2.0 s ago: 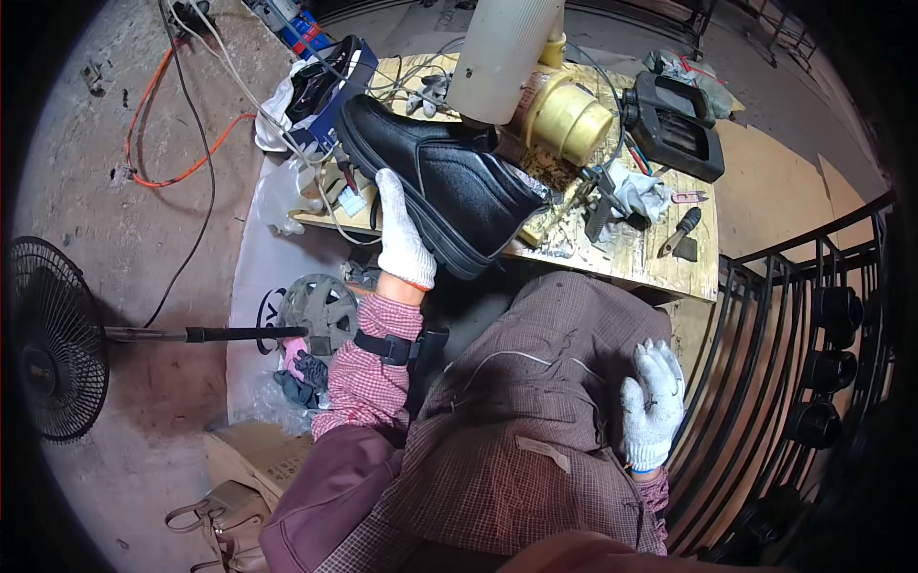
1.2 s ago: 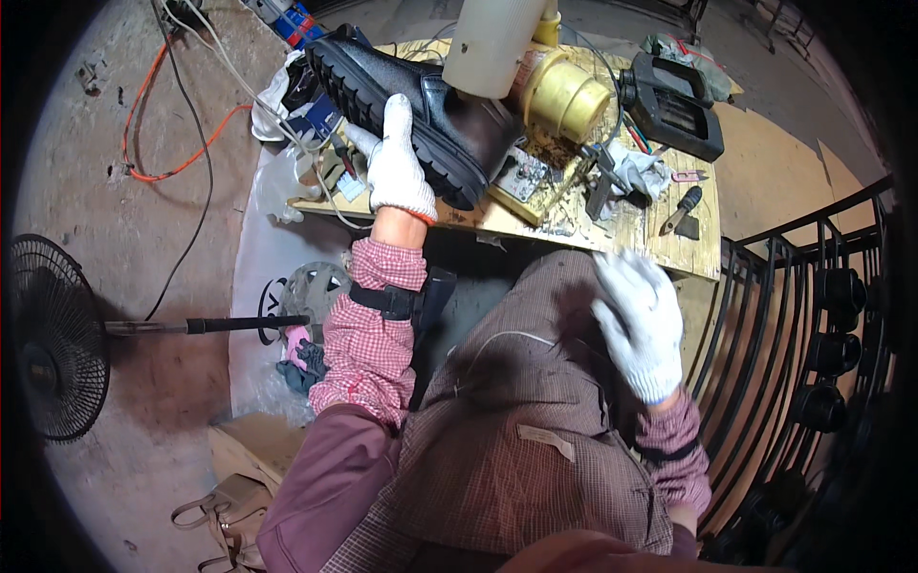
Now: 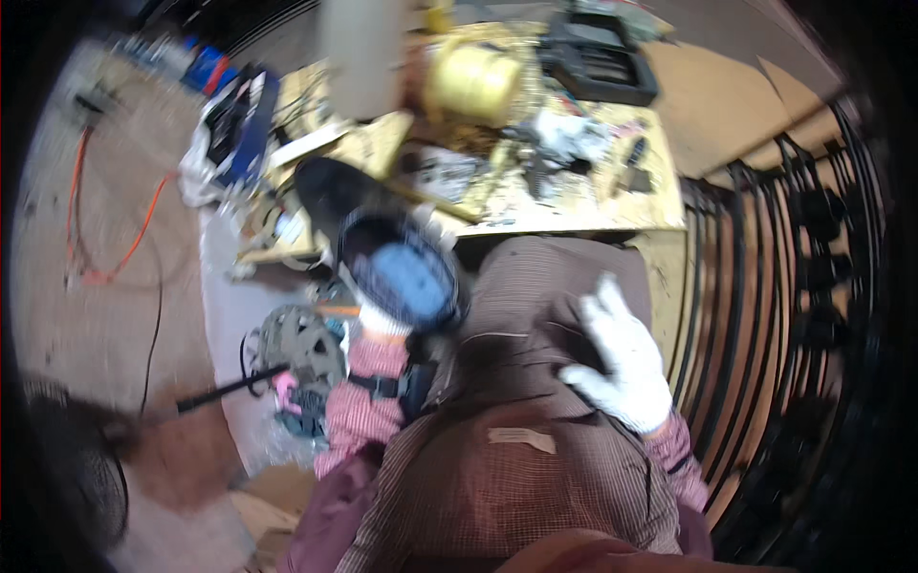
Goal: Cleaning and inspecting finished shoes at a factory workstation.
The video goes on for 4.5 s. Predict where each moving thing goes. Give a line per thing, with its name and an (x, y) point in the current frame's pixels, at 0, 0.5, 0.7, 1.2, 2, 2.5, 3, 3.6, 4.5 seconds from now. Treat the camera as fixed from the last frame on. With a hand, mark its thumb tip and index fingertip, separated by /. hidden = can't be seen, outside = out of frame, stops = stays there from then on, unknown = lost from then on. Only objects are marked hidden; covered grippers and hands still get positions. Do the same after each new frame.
black leather shoe: (380, 244) (720, 363) (801, 389) (812, 383) stops
black leather shoe: hidden (814, 441) (814, 441) (814, 441) (420, 257) (343, 180) (308, 166) (319, 173) (332, 182)
left hand: (346, 254)/(390, 236) (482, 255)/(502, 215) (457, 245)/(481, 219) (445, 241)/(473, 213) (346, 259)/(408, 212) (306, 184)/(346, 155) (280, 168)/(294, 153) (300, 139)/(284, 168) (281, 193)/(311, 162)
right hand: (565, 372)/(582, 300) (690, 420)/(716, 392) (780, 384)/(788, 398) (798, 435)/(800, 449) (527, 387)/(506, 334) (620, 340)/(633, 305) (620, 329)/(632, 293) (527, 272)/(502, 224) (608, 343)/(607, 311)

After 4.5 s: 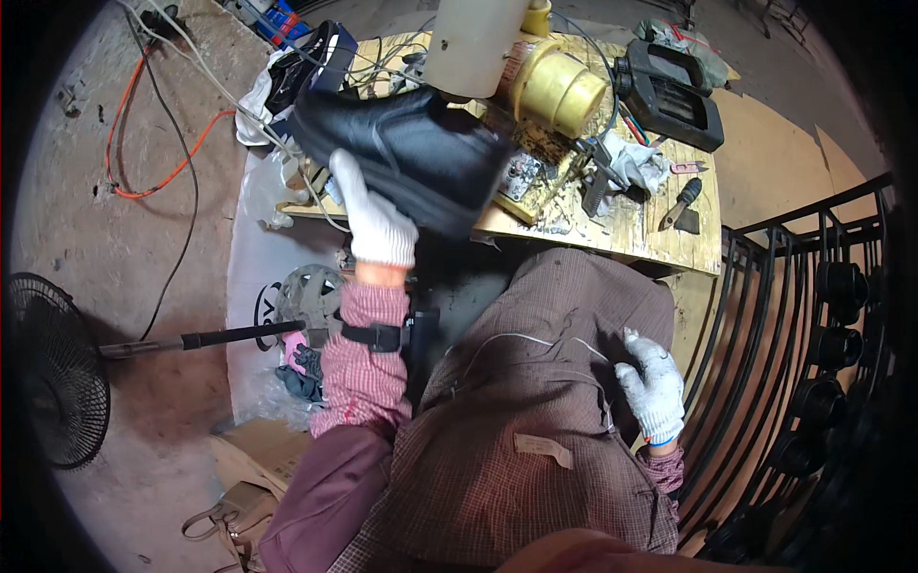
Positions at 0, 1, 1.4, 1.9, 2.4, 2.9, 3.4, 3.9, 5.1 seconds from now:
black leather shoe: (402, 155) (472, 274) (553, 302) (429, 237) (419, 210) (635, 332) (776, 497) (776, 489) (776, 489)
black leather shoe: hidden hidden hidden hidden hidden hidden (752, 555) (749, 540) (444, 154)
left hand: (338, 155)/(372, 132) (465, 272)/(495, 274) (558, 273)/(589, 292) (432, 221)/(468, 220) (386, 195)/(431, 170) (553, 261)/(584, 260) (605, 273)/(620, 262) (561, 280)/(583, 265) (388, 155)/(445, 135)
right hand: (623, 370)/(628, 338) (560, 408)/(542, 371) (603, 453)/(597, 442) (603, 383)/(638, 329) (598, 371)/(625, 319) (615, 460)/(633, 429) (763, 498)/(773, 501) (731, 506)/(736, 518) (674, 364)/(707, 332)

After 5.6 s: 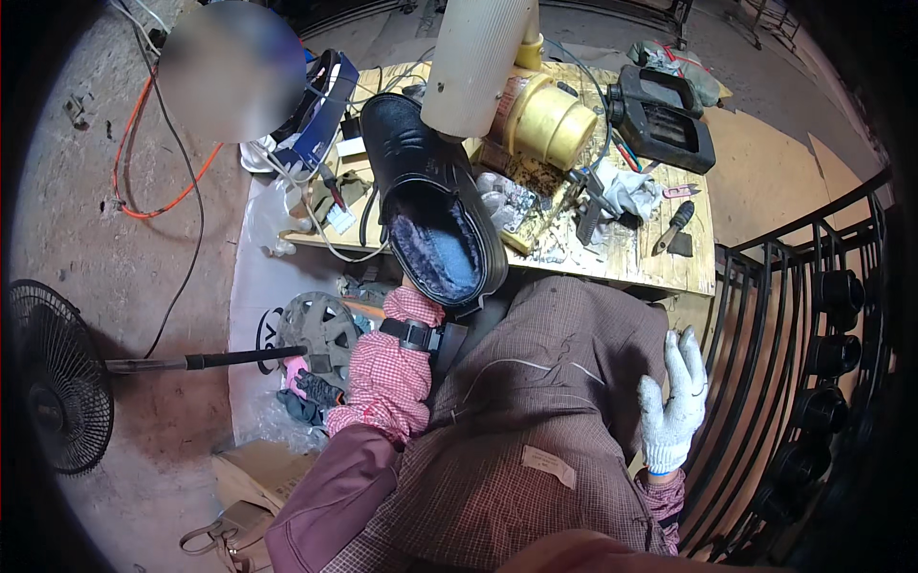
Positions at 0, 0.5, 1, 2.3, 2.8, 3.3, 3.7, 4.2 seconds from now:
black leather shoe: (427, 201) (402, 168) (408, 155) (538, 309) (736, 556) (755, 536) stops
black leather shoe: hidden hidden hidden hidden outside outside (712, 498) (508, 305)
left hand: (417, 198)/(470, 177) (374, 161)/(363, 168) (381, 137)/(345, 160) (472, 288)/(539, 276) (567, 273)/(593, 264) (556, 279)/(583, 268) (509, 285)/(539, 253) (418, 290)/(455, 253)
right hand: (644, 375)/(672, 340) (645, 373)/(671, 339) (597, 346)/(607, 296) (556, 449)/(580, 407) (733, 551)/(733, 562) outside (718, 484)/(721, 480) (525, 426)/(537, 379)

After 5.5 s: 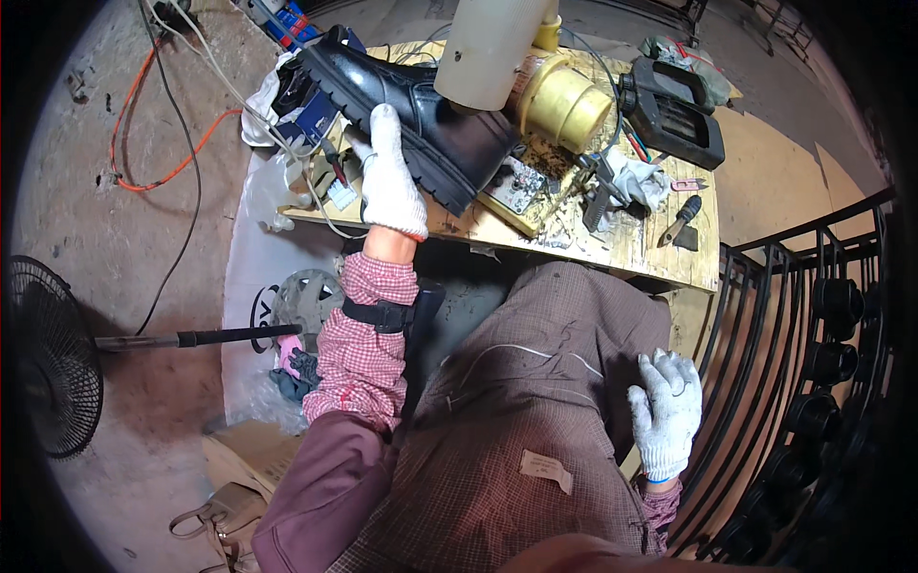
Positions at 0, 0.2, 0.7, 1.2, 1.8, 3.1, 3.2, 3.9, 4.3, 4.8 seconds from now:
black leather shoe: (412, 122) (418, 118) (428, 166) (413, 135) (429, 177) (429, 218) (430, 229) outside (722, 571) (714, 570)
left hand: (379, 114)/(361, 122) (394, 99)/(352, 123) (417, 181)/(389, 175) (400, 114)/(358, 136) (395, 197)/(413, 181) (404, 214)/(451, 200) (399, 223)/(452, 208) (583, 269)/(612, 267) (588, 246)/(615, 230) (588, 320)/(610, 300)
right hand: (635, 392)/(649, 361) (625, 383)/(636, 349) (477, 272)/(460, 245) (595, 382)/(599, 366) (476, 275)/(444, 237) (586, 399)/(613, 347) (579, 397)/(606, 338) outside (715, 570)/outside (687, 552)/(682, 567)

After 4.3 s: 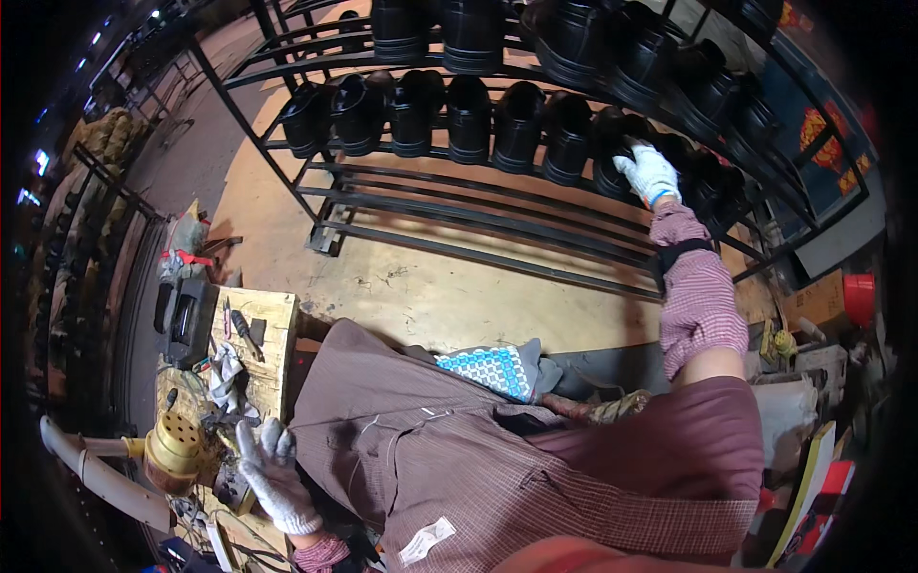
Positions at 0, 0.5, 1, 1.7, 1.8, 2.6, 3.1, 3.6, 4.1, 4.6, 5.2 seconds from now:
black leather shoe: (674, 160) (623, 248) hidden (216, 518) (222, 518) (231, 547) (286, 527) (296, 531) (292, 532) (280, 557) (252, 539)
small dark brush: (245, 334) (245, 334) (245, 334) (245, 334) (245, 334) (245, 334) (318, 482) (309, 489) (323, 483) (251, 393) (235, 319)
left hand: (232, 463)/(237, 424) (288, 458)/(290, 424) (276, 526)/(277, 460) (224, 551)/(214, 518) (229, 546)/(220, 513) (258, 541)/(253, 503) (315, 511)/(323, 485) (312, 509)/(322, 484) (320, 510)/(330, 486) (313, 520)/(319, 495) (293, 539)/(293, 505)
right hand: (618, 158)/(631, 138) (595, 215)/(617, 210) (351, 485)/(307, 477) (345, 416)/(321, 399) (328, 409)/(297, 392) (255, 303)/(236, 280) (326, 472)/(326, 472) (325, 477)/(305, 472) (344, 473)/(310, 471) (276, 389)/(264, 376) (246, 320)/(233, 305)

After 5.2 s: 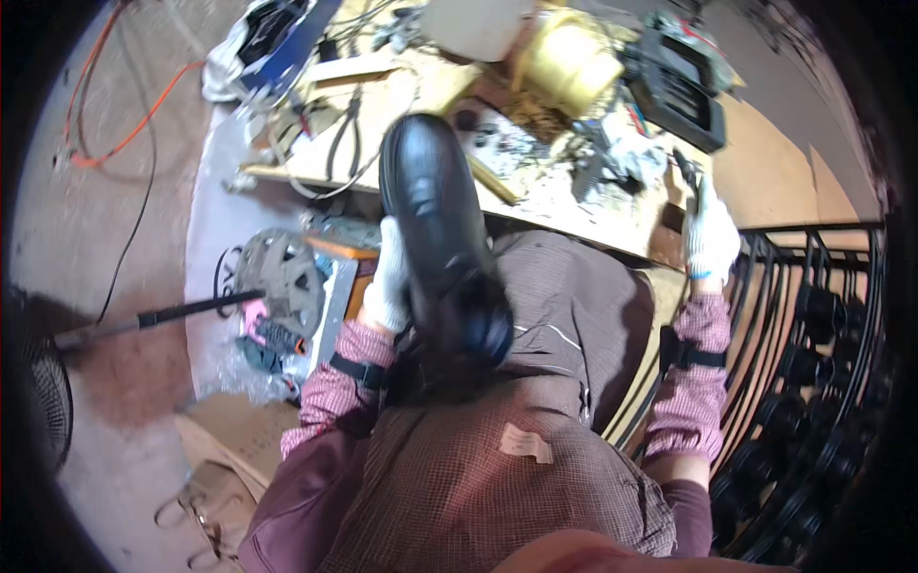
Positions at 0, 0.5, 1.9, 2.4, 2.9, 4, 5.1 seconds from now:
black leather shoe: (445, 244) (373, 73) (385, 140) (711, 514) outside outside hidden
black leather shoe: hidden hidden hidden outside outside (672, 426) (422, 111)
small dark brush: (688, 179) (663, 197) stops
left hand: (402, 220)/(454, 221) (354, 69)/(309, 92) (318, 124)/(363, 104) (603, 256)/(601, 249) (615, 269)/(630, 271) (576, 332)/(592, 276) (353, 105)/(400, 91)
right hand: (687, 198)/(702, 180) (659, 317)/(683, 288) (571, 390)/(619, 339) (586, 518)/(625, 476) (647, 571)/outside (639, 481)/(670, 470) (626, 375)/(644, 347)

